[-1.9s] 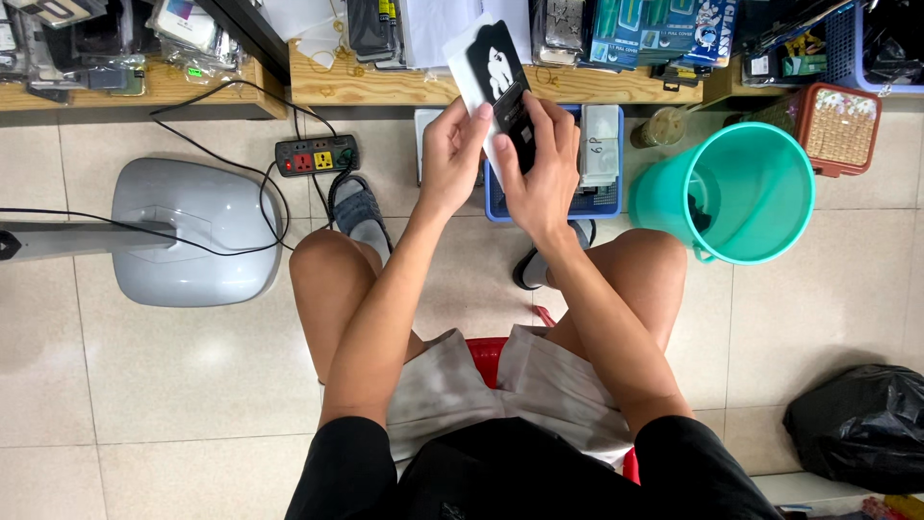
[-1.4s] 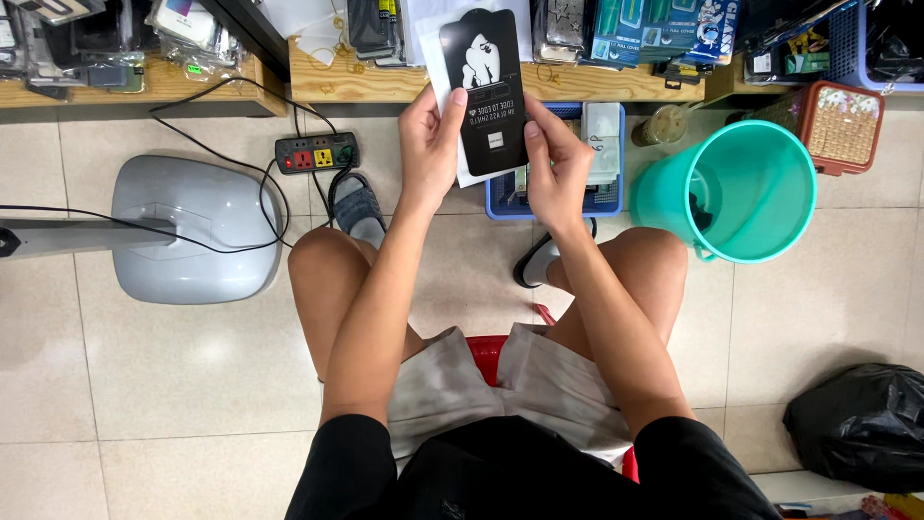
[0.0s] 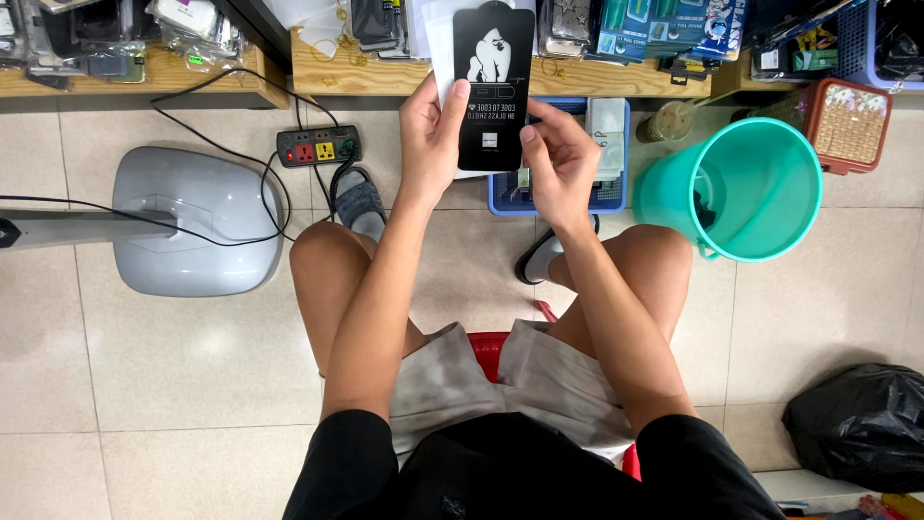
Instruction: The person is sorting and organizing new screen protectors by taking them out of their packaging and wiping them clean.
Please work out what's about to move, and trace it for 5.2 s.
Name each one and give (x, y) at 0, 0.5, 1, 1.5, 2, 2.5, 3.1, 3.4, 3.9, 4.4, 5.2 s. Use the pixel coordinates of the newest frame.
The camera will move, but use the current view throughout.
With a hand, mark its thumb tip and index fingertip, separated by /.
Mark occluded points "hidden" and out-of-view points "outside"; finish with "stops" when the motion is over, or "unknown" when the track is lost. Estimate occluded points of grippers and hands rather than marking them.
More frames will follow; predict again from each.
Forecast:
black screen protector with gorilla print: (492, 88) (493, 88) (502, 92) (514, 97) (526, 102) (476, 148) (479, 174) (607, 92) (619, 80) (589, 88) (577, 109)
white paper sleeve: (446, 75) (447, 75) (455, 75) (480, 131) (461, 120) (404, 96) (407, 97) (429, 109) (496, 181) (497, 182) (513, 205)
left hand: (463, 84)/(453, 116) (464, 85)/(458, 116) (475, 92)/(475, 102) (469, 86)/(480, 78) (444, 79)/(446, 69) (344, 57)/(357, 49) (351, 48)/(371, 39) (399, 63)/(413, 80) (526, 149)/(508, 168) (526, 150)/(502, 168) (538, 161)/(499, 178)
right hand: (528, 128)/(525, 106) (528, 128)/(526, 107) (535, 122)/(534, 96) (507, 132)/(536, 81) (527, 159)/(506, 103) (501, 195)/(480, 152) (501, 208)/(475, 166) (625, 119)/(551, 95) (668, 88)/(602, 45) (636, 88)/(568, 61) (661, 84)/(624, 29)

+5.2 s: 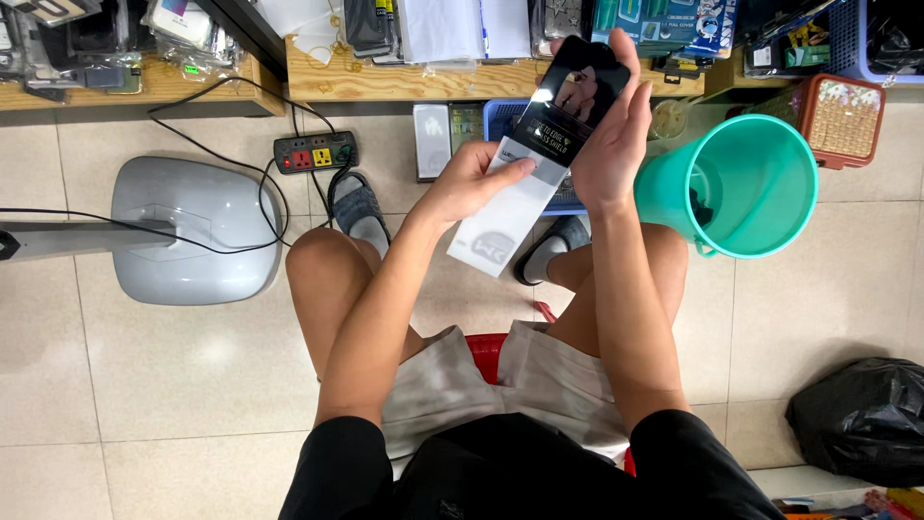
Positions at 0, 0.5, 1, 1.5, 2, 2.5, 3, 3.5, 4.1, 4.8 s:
black screen protector with gorilla print: (566, 110) (525, 130) hidden hidden hidden hidden hidden hidden hidden hidden
white paper sleeve: (507, 207) (501, 192) (493, 177) (511, 146) (503, 148) (473, 121) (486, 101) (547, 155) (527, 142) (527, 142)
left hand: (530, 163)/(492, 180) (518, 145)/(516, 159) (504, 128)/(508, 129) (523, 158)/(515, 124) (512, 155)/(509, 127) (466, 100)/(472, 101) (461, 99)/(447, 69) (507, 127)/(499, 106) (559, 202)/(562, 182) (553, 202)/(556, 181)
right hand: (647, 84)/(610, 30) (596, 99)/(530, 107) (521, 132)/(516, 119) (541, 117)/(565, 84) (528, 124)/(536, 107) (489, 147)/(514, 98) (478, 150)/(502, 114) (533, 186)/(555, 174) (494, 166)/(503, 151) (439, 187)/(428, 162)

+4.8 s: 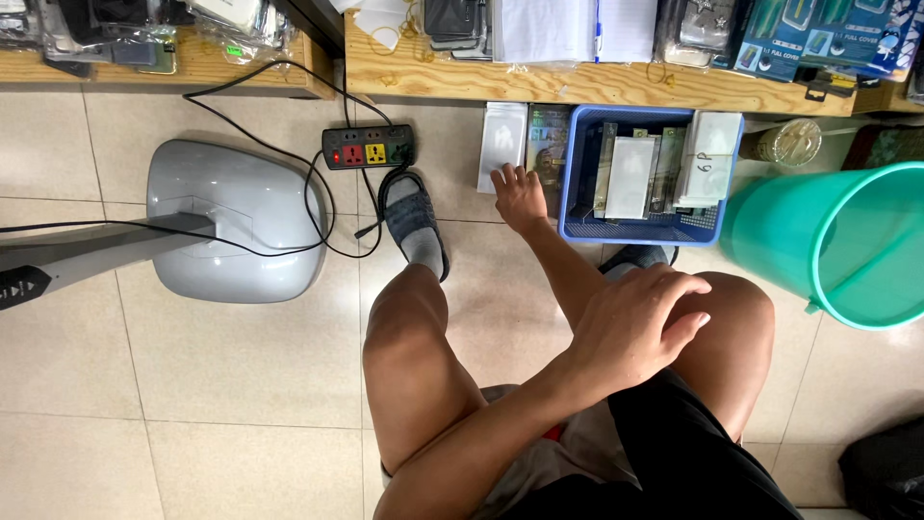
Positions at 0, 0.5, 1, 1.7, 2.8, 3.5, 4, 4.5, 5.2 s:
white paper sleeve: (501, 146) (501, 146) (552, 112) (564, 200) (611, 261) (619, 251) (627, 267) (620, 245) (611, 119)
black screen protector with gorilla print: hidden hidden hidden hidden hidden (762, 227) (806, 247) outside (667, 256)
left hand: (697, 316)/(703, 287) (702, 296)/(706, 273) (564, 184)/(579, 153) (626, 220)/(640, 209) (688, 316)/(681, 305) (678, 300)/(670, 293) (690, 318)/(690, 295) (656, 264)/(640, 273) (611, 191)/(619, 192)
right hand: (505, 201)/(496, 173) (546, 141)/(549, 146) (666, 195)/(648, 207) (603, 325)/(621, 322) (731, 256)/(721, 255) (837, 194)/(821, 205) (866, 285)/(814, 207) outside (752, 219)/(655, 210)

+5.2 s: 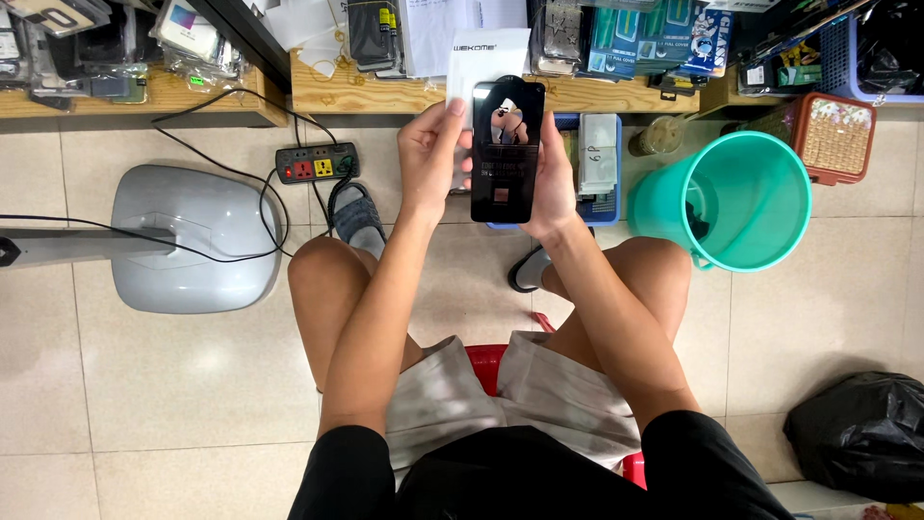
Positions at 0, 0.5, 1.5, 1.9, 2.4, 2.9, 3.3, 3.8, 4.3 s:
white paper sleeve: (479, 84) (467, 81) stops
black screen protector with gorilla print: (507, 150) (489, 143) (491, 128) stops
left hand: (458, 104)/(469, 111) (451, 95)/(453, 124) (455, 95)/(445, 132) stops
right hand: (551, 110)/(491, 116) (529, 118)/(471, 133) (531, 120)/(456, 137) (525, 119)/(458, 125) (526, 119)/(457, 125) (522, 121)/(461, 122) stops

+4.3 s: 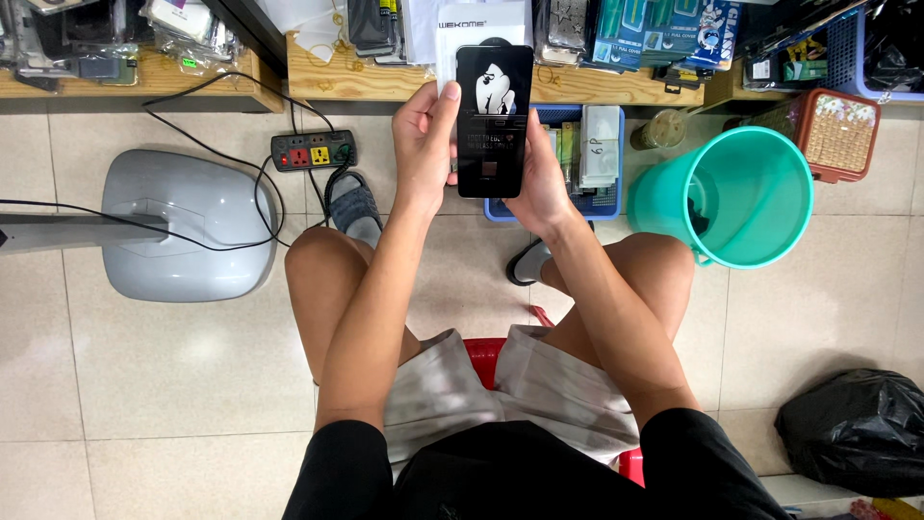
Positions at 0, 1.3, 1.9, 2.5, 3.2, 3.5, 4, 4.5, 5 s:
white paper sleeve: (468, 65) (469, 65) (450, 67) (487, 106) (460, 113) (457, 112) (453, 112) (427, 95) (443, 95)
black screen protector with gorilla print: (492, 120) (495, 119) (516, 106) (511, 96) (495, 104) (495, 104) (492, 103) (466, 89) (483, 96)
left hand: (455, 83)/(447, 122) (460, 85)/(456, 116) (441, 90)/(440, 120) (484, 113)/(500, 109) (460, 95)/(448, 132) (460, 96)/(458, 125) (457, 94)/(472, 103) (429, 84)/(431, 115) (444, 87)/(448, 116)
right hand: (528, 110)/(465, 107) (533, 109)/(465, 111) (554, 108)/(481, 122) (504, 124)/(532, 87) (546, 111)/(531, 99) (532, 114)/(532, 99) (532, 116)/(534, 103) (508, 150)/(506, 101) (515, 135)/(514, 115)

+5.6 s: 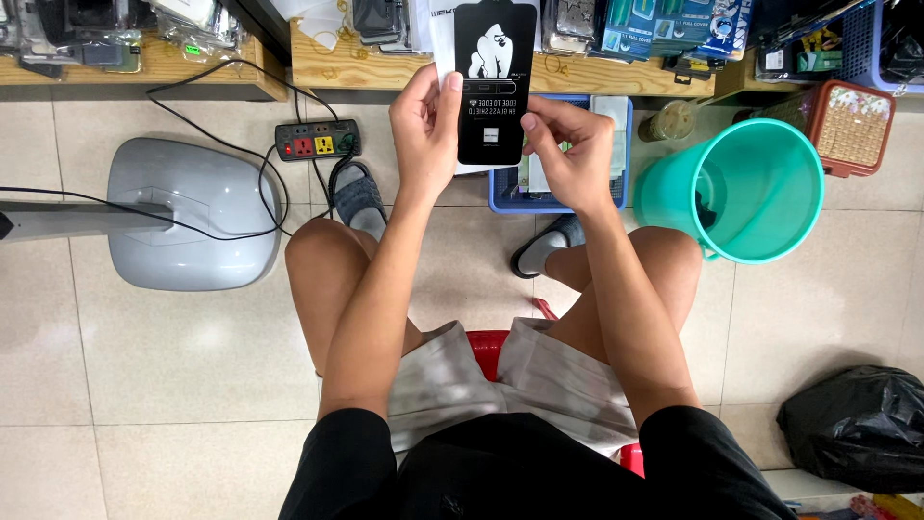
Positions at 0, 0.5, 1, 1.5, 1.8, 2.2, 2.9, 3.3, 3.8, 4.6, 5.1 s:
white paper sleeve: (450, 81) (493, 98) (488, 106) (469, 86) (459, 106) (501, 137) (511, 182) (519, 188) (526, 196) (502, 185) (504, 175)
black screen protector with gorilla print: (494, 84) (524, 86) (589, 94) (522, 114) (514, 131) (647, 68) (579, 86) (561, 85) (574, 88) (543, 105) (523, 115)
left hand: (455, 75)/(461, 98) (488, 96)/(487, 103) (479, 88)/(474, 71) (453, 74)/(450, 50) (424, 66)/(438, 64) (509, 115)/(515, 116) (535, 154)/(530, 161) (541, 163)/(534, 176) (543, 167)/(523, 182) (535, 145)/(540, 132) (523, 127)/(513, 144)
right hand: (527, 118)/(522, 102) (519, 110)/(559, 53) (607, 105)/(566, 59) (535, 141)/(504, 103) (523, 154)/(489, 125) (691, 85)/(614, 26) (622, 94)/(554, 50) (609, 87)/(537, 49) (621, 97)/(564, 40) (612, 76)/(586, 37) (565, 85)/(534, 92)

